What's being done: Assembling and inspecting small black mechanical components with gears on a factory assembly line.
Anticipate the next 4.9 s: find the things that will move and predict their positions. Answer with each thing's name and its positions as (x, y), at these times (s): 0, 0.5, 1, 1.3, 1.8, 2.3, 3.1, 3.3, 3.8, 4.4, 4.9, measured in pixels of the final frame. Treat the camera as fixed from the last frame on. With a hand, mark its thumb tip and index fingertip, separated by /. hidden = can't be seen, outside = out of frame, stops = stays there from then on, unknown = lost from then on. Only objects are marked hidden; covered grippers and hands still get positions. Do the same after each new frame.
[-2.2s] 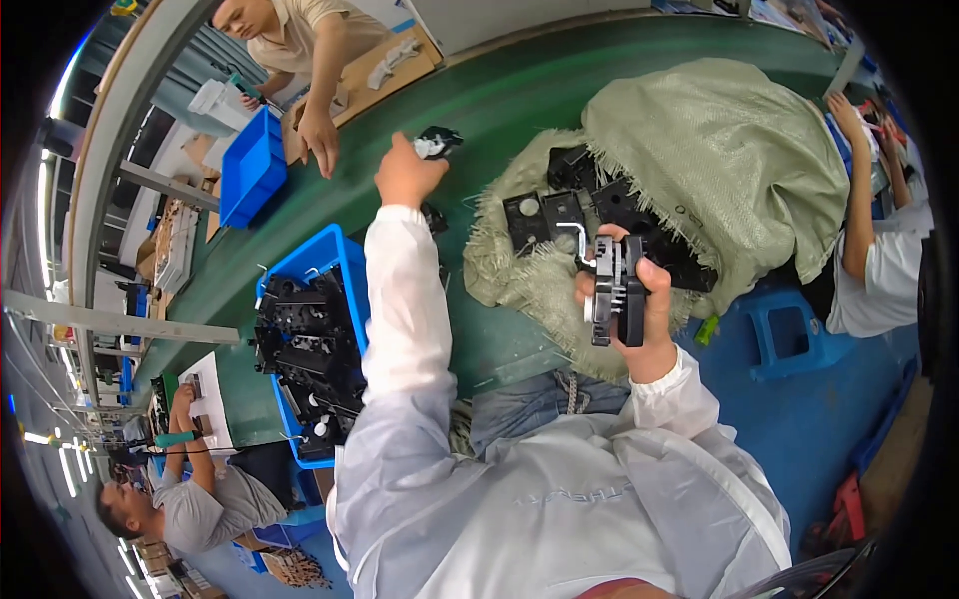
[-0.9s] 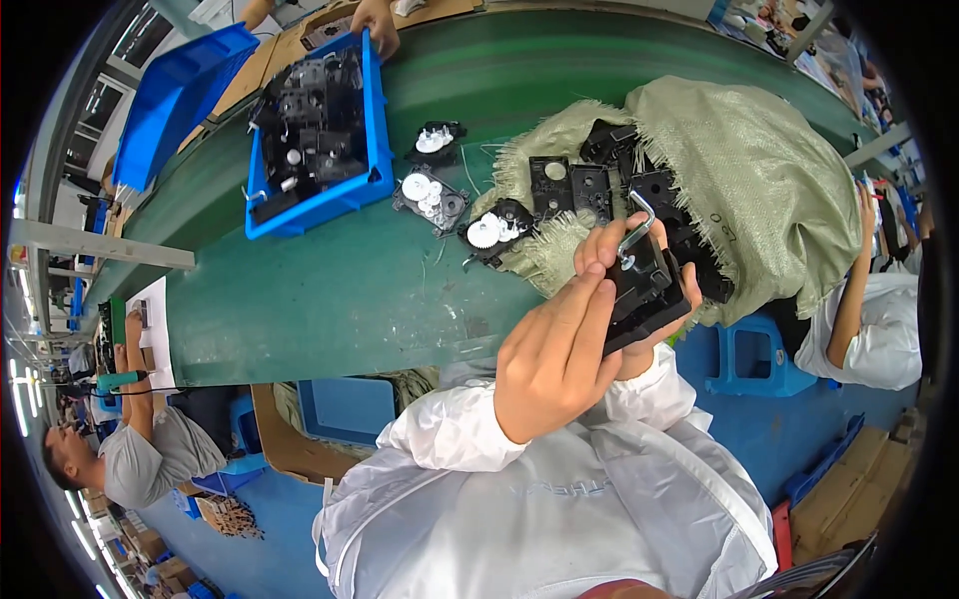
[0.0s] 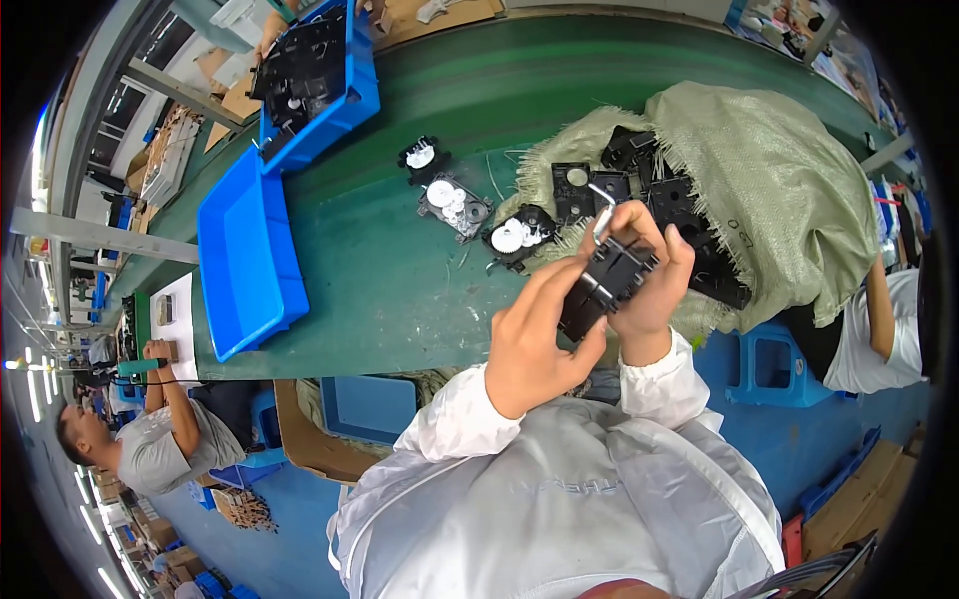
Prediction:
black gearbox with metal crank: (607, 285) (502, 249) (264, 288) (289, 341) stops
black base with white gears: (423, 157) (423, 157) (423, 157) (423, 157) (370, 154) (348, 213) (348, 213) (329, 212) (354, 201) hidden hidden
blue plastic bin: (249, 255) (249, 255) (249, 255) (249, 255) (249, 255) (243, 249) (255, 282) (264, 285) stops
black plastic cover: (572, 192) (572, 192) (572, 192) (572, 192) (572, 192) (572, 192) (569, 181) (562, 171) (596, 195) (633, 217) (692, 241)
black base with white gears: hidden hidden hidden hidden hidden (664, 58) (664, 58) (664, 58) (664, 58) (664, 58) (624, 57)
left hand: (598, 318)/(586, 263) (503, 291)/(470, 250) (244, 251)/(227, 255) (364, 188)/(332, 165) (355, 173)/(344, 161) (311, 245)/(295, 236) (323, 270)/(302, 265) (343, 218)/(309, 210) (368, 220)/(311, 199) (567, 98)/(557, 89) (569, 56)/(558, 60)
right hand: (660, 229)/(615, 221) (573, 209)/(535, 215) (557, 251)/(539, 245) (569, 263)/(561, 243) (567, 268)/(561, 250) (590, 229)/(587, 211) (565, 205)/(583, 196) (563, 196)/(577, 188) (592, 231)/(610, 199) (624, 262)/(674, 201) (685, 270)/(741, 200)

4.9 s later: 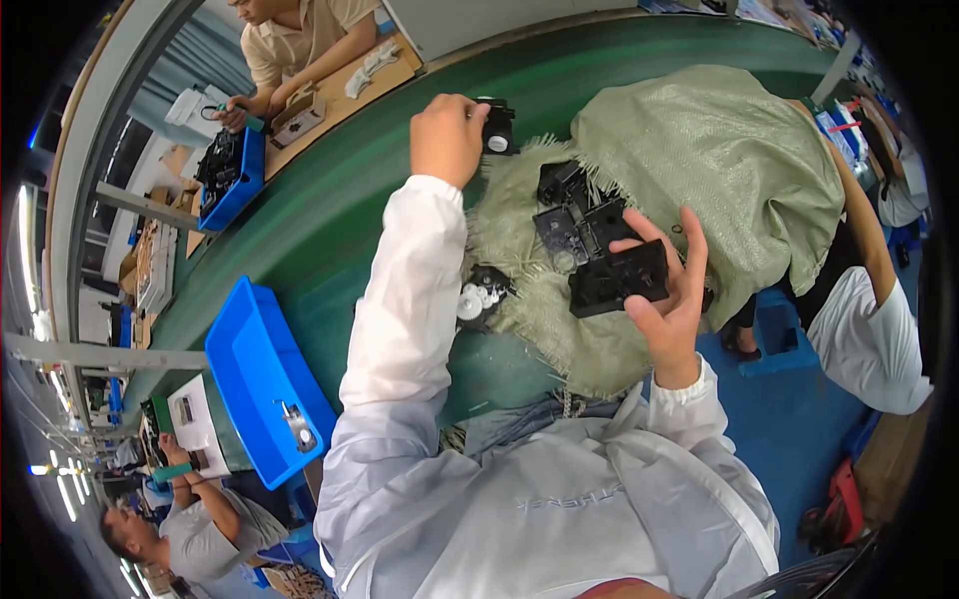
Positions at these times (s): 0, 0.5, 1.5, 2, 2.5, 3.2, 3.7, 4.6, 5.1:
black plastic cover: (619, 279) (564, 316) (521, 335) (501, 320) (520, 330) (243, 397) (269, 459) stops
black base with white gears: (494, 127) (454, 433) (467, 379) (459, 344) (503, 355) (244, 400) (270, 462) stops
black base with white gears: (481, 298) (481, 298) (481, 298) (481, 298) (481, 298) (481, 298) (481, 298) (459, 320) (411, 379)
black plastic cover: hidden hidden hidden hidden hidden hidden (604, 287) (579, 288) (571, 305)
left hand: (479, 110)/(471, 116) (419, 246)/(449, 266) (461, 261)/(481, 272) (512, 303)/(491, 270) (539, 356)/(511, 318) (243, 402)/(248, 409) (425, 363)/(410, 345) (436, 338)/(434, 337) (364, 366)/(382, 367)
right hand: (625, 303)/(674, 208) (591, 263)/(566, 201) (544, 267)/(508, 227) (553, 255)/(520, 220) (569, 278)/(534, 293) (570, 281)/(558, 257) (628, 297)/(613, 275) (591, 309)/(578, 294) (574, 332)/(562, 285)

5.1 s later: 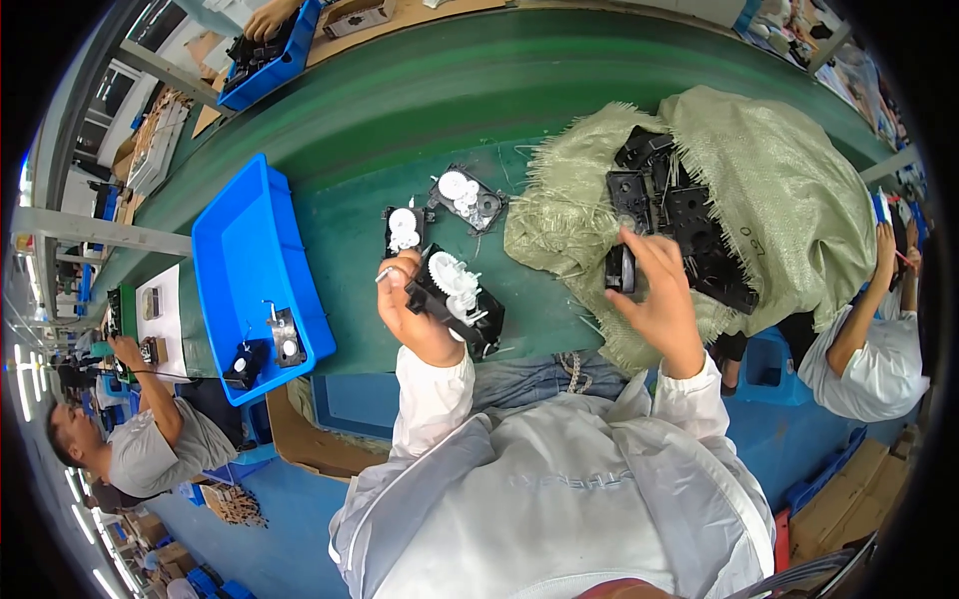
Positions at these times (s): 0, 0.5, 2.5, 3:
black base with white gears: (456, 298) (485, 301) (610, 286) (613, 293)
black plastic cover: (622, 270) (632, 248) (624, 307) (626, 306)
left hand: (395, 273)/(417, 279) (428, 267)/(445, 279) (596, 329)/(587, 266) (599, 328)/(594, 283)
right hand: (619, 298)/(625, 246) (639, 307)/(666, 262) (661, 255)/(608, 231) (674, 259)/(621, 259)

